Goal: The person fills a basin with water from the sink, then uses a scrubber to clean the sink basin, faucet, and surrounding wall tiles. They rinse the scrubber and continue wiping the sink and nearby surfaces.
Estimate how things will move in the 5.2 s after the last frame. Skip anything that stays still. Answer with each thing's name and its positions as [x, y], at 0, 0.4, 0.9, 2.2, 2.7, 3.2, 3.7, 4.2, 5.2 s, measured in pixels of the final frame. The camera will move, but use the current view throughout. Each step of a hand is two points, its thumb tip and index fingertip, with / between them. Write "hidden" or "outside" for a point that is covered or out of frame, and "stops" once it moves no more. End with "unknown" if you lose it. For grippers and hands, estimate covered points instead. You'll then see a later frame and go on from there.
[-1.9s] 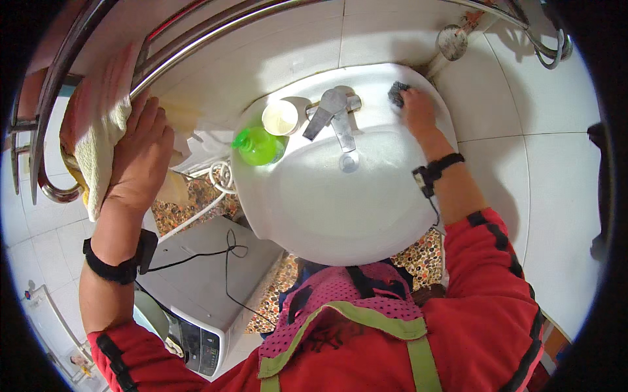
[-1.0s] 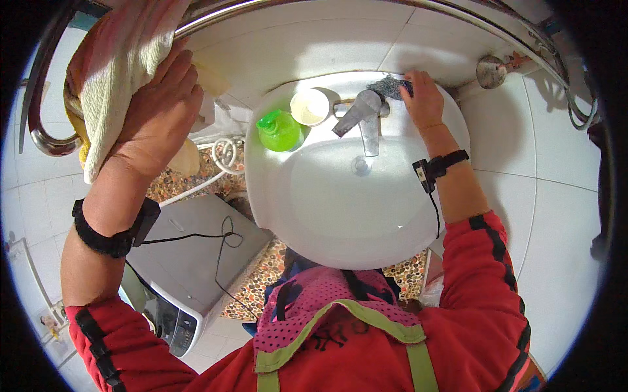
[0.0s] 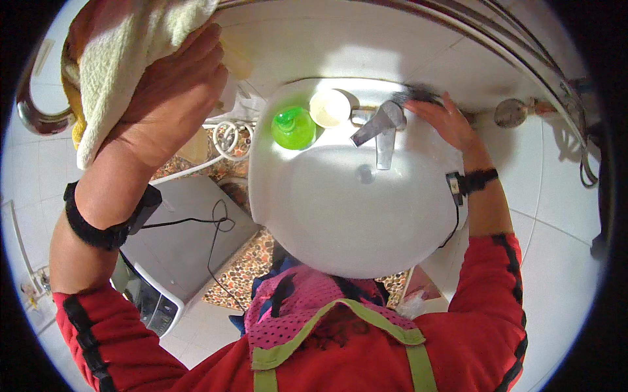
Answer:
dark gray steel wool scrubber: [418, 96] [414, 100] [377, 97] [419, 115] [398, 119] [397, 133] [397, 130] [432, 132] [412, 113]
right hand: [428, 85]/[393, 98] [422, 82]/[389, 98] [410, 84]/[389, 106] [423, 127]/[423, 118] [401, 136]/[394, 121] [395, 151]/[390, 136] [394, 150]/[388, 135] [413, 144]/[424, 128] [405, 136]/[410, 122]

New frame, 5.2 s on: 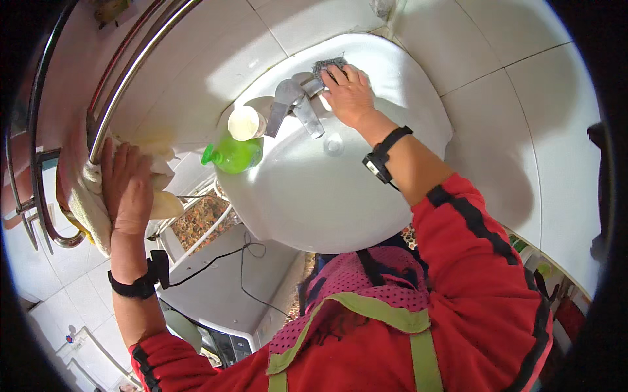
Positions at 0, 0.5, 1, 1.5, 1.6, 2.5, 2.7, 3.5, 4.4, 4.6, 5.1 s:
dark gray steel wool scrubber: [329, 69] [340, 88] [392, 86] [347, 65] [384, 78] [382, 75] [334, 67] [347, 154] [420, 166] [369, 218] [397, 198]
right hand: [339, 92]/[333, 77] [350, 79]/[337, 74] [392, 109]/[394, 86] [366, 78]/[359, 65] [390, 96]/[383, 80] [389, 86]/[381, 75] [347, 71]/[335, 62] [358, 153]/[348, 147] [424, 177]/[419, 161] [372, 223]/[367, 217] [394, 208]/[392, 202]

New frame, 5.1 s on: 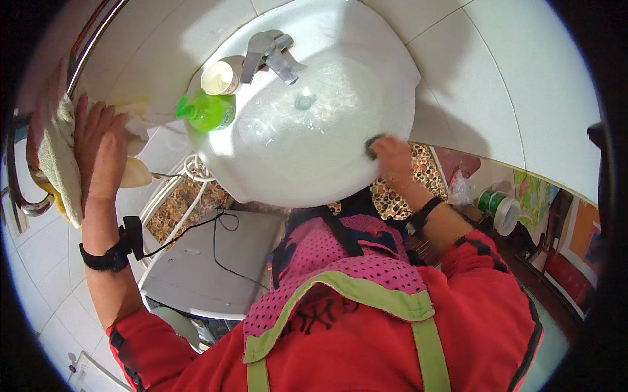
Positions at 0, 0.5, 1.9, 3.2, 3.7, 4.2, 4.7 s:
dark gray steel wool scrubber: [375, 146] [335, 125] [356, 87] [185, 65] [130, 86] [160, 75] [177, 101]
left hand: [117, 126]/[119, 118] [118, 127]/[120, 119] [142, 122]/[133, 105] [125, 147]/[116, 128] [108, 157]/[105, 129] [109, 158]/[105, 134] [110, 152]/[105, 130]
right hand: [374, 156]/[370, 150] [341, 132]/[333, 126] [350, 84]/[353, 82] [211, 28]/[197, 43] [118, 115]/[132, 79] [147, 98]/[168, 71] [166, 99]/[187, 89]

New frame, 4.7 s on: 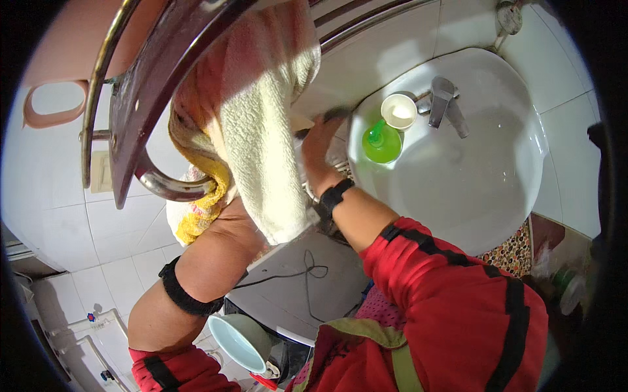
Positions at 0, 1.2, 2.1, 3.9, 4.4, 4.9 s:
dark gray steel wool scrubber: [329, 118] [323, 62] [321, 123] [329, 123] [316, 126] [308, 131]
left hand: [263, 148]/[265, 122] [255, 180]/[246, 161] [253, 176]/[251, 169] [263, 180]/[258, 168] [265, 177]/[260, 163] [264, 178]/[261, 163]
right hand: [319, 112]/[338, 108] [285, 114]/[300, 80] [326, 116]/[338, 114] [322, 132]/[333, 121] [318, 133]/[337, 116] [312, 130]/[330, 119]

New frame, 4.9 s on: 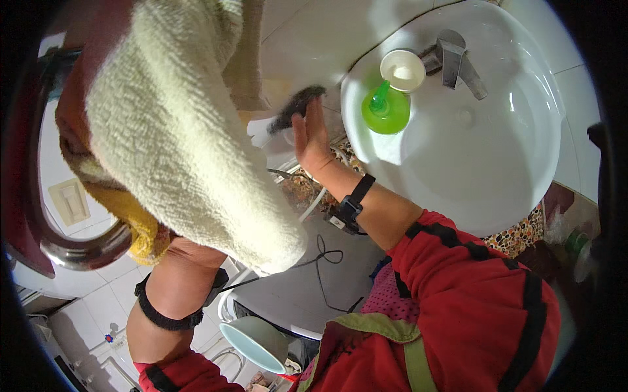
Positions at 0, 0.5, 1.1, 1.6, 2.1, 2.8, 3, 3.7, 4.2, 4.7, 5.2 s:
dark gray steel wool scrubber: [295, 107] [303, 102] [310, 94] [310, 85] [296, 109] [326, 89] hidden hidden hidden [478, 122] [438, 160]
left hand: [245, 175]/[236, 158] [249, 169]/[239, 153] [244, 164]/[236, 149] [241, 170]/[233, 155] [245, 168]/[235, 153] [241, 130]/[266, 83] [236, 132]/[260, 86] [204, 165]/[218, 121] [208, 170]/[216, 131] [217, 159]/[212, 124] [236, 150]/[233, 131]
right hand: [300, 105]/[319, 89] [296, 113]/[315, 91] [307, 97]/[328, 80] [288, 107]/[318, 87] [301, 107]/[320, 95] [302, 100]/[309, 90] [276, 108]/[296, 94] [254, 127]/[234, 107] [283, 151]/[272, 143] [482, 137]/[473, 116] [448, 161]/[439, 147]

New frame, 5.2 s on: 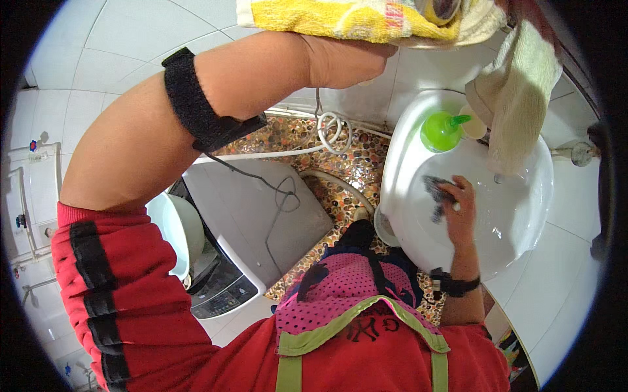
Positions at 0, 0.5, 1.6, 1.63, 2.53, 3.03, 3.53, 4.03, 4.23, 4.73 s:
dark gray steel wool scrubber: [439, 193] hidden [424, 49] [428, 48] [561, 86] [559, 99] [552, 108] [544, 117] [534, 174] [459, 227]
left hand: [366, 53]/[373, 43] [372, 59]/[383, 52] [354, 59]/[351, 51] [353, 60]/[349, 54] [349, 60]/[350, 50] [345, 76]/[363, 49] [361, 81]/[372, 50] [366, 81]/[374, 57] [385, 79]/[396, 52] [365, 75]/[378, 51]
right hand: [444, 200]/[446, 186] [382, 62]/[394, 59] [400, 49]/[416, 38] [421, 47]/[436, 39] [579, 109]/[578, 91] [556, 105]/[565, 107] [462, 15]/outside [546, 125]/[545, 122] [533, 189]/[536, 182] [465, 229]/[464, 224]

